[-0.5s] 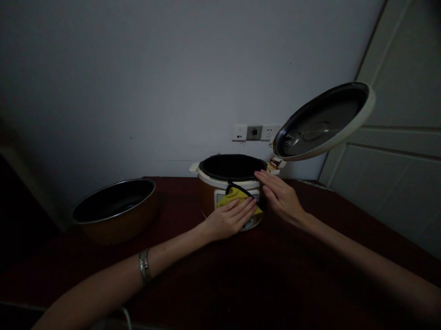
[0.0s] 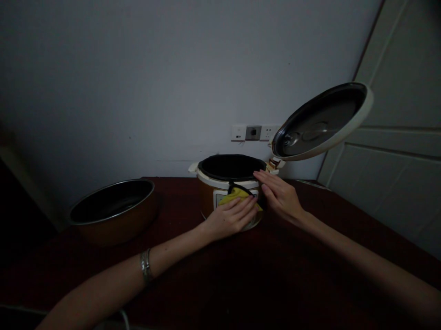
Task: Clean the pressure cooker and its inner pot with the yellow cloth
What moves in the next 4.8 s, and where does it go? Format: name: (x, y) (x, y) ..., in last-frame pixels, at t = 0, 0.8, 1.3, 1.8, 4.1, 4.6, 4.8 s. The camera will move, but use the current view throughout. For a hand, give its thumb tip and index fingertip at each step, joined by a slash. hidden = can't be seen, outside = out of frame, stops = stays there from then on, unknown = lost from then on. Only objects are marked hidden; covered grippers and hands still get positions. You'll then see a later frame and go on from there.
yellow cloth: (238, 197) (238, 229) (226, 231) (274, 195) (229, 246) (190, 239) (194, 201)
left hand: (246, 219)/(257, 211) (236, 243)/(245, 244) (205, 166)/(212, 165) (194, 164)/(197, 168) stops
right hand: (263, 187)/(252, 175) (260, 248)/(249, 242) (241, 241)/(231, 240) (270, 201)/(271, 194) (233, 236)/(233, 235) (193, 228)/(190, 225) (194, 213)/(187, 197)

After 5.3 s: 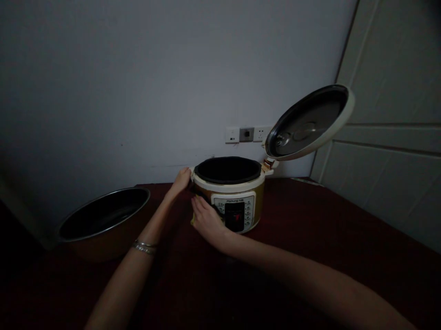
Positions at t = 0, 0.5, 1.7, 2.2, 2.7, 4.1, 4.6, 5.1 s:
yellow cloth: (197, 209) (208, 202) (261, 190) (248, 188) (269, 174) (187, 182) (201, 193) (188, 187)
right hand: (197, 221)/(182, 218) (216, 207)/(202, 206) (263, 193)/(260, 182) (253, 196)/(253, 180) (270, 179)/(269, 174) (190, 182)/(189, 182) (208, 198)/(205, 194) (194, 186)/(193, 185)

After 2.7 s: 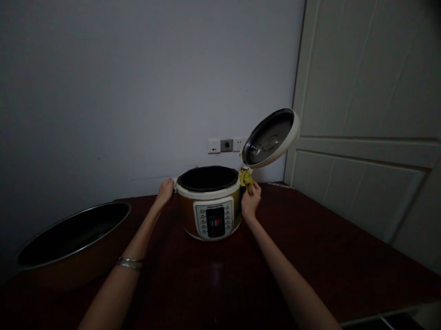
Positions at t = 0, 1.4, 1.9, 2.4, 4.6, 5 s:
yellow cloth: (246, 181) (170, 192) (184, 201) (171, 197) (239, 237) (199, 269)
right hand: (247, 185)/(246, 181) (173, 192)/(172, 192) (191, 205)/(187, 202) (177, 195)/(176, 195) (235, 226)/(237, 229) (200, 256)/(200, 258)

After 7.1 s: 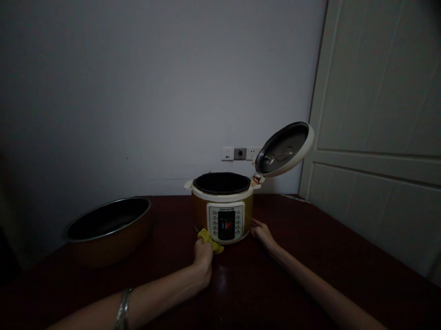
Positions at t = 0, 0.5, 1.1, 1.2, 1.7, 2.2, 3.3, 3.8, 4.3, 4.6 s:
yellow cloth: (210, 241) (209, 242) (208, 243) (205, 242) (199, 241) (200, 245) (263, 226) (257, 225) (243, 250) (203, 256)
right hand: (253, 232)/(244, 221) (250, 233)/(243, 222) (219, 262)/(215, 245) (216, 258)/(211, 243) (211, 249)/(201, 239) (212, 252)/(200, 240) (269, 230)/(264, 221) (259, 228)/(259, 230) (242, 252)/(242, 254) (209, 260)/(204, 253)

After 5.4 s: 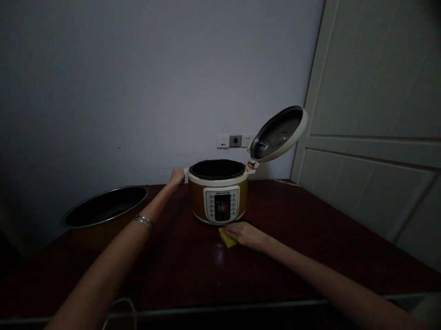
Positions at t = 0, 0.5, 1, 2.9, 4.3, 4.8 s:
yellow cloth: (227, 237) (253, 237) (253, 238) (263, 235) stops
right hand: (231, 236)/(222, 232) (265, 242)/(245, 229) (255, 245)/(246, 232) (302, 134)/(295, 137) unknown

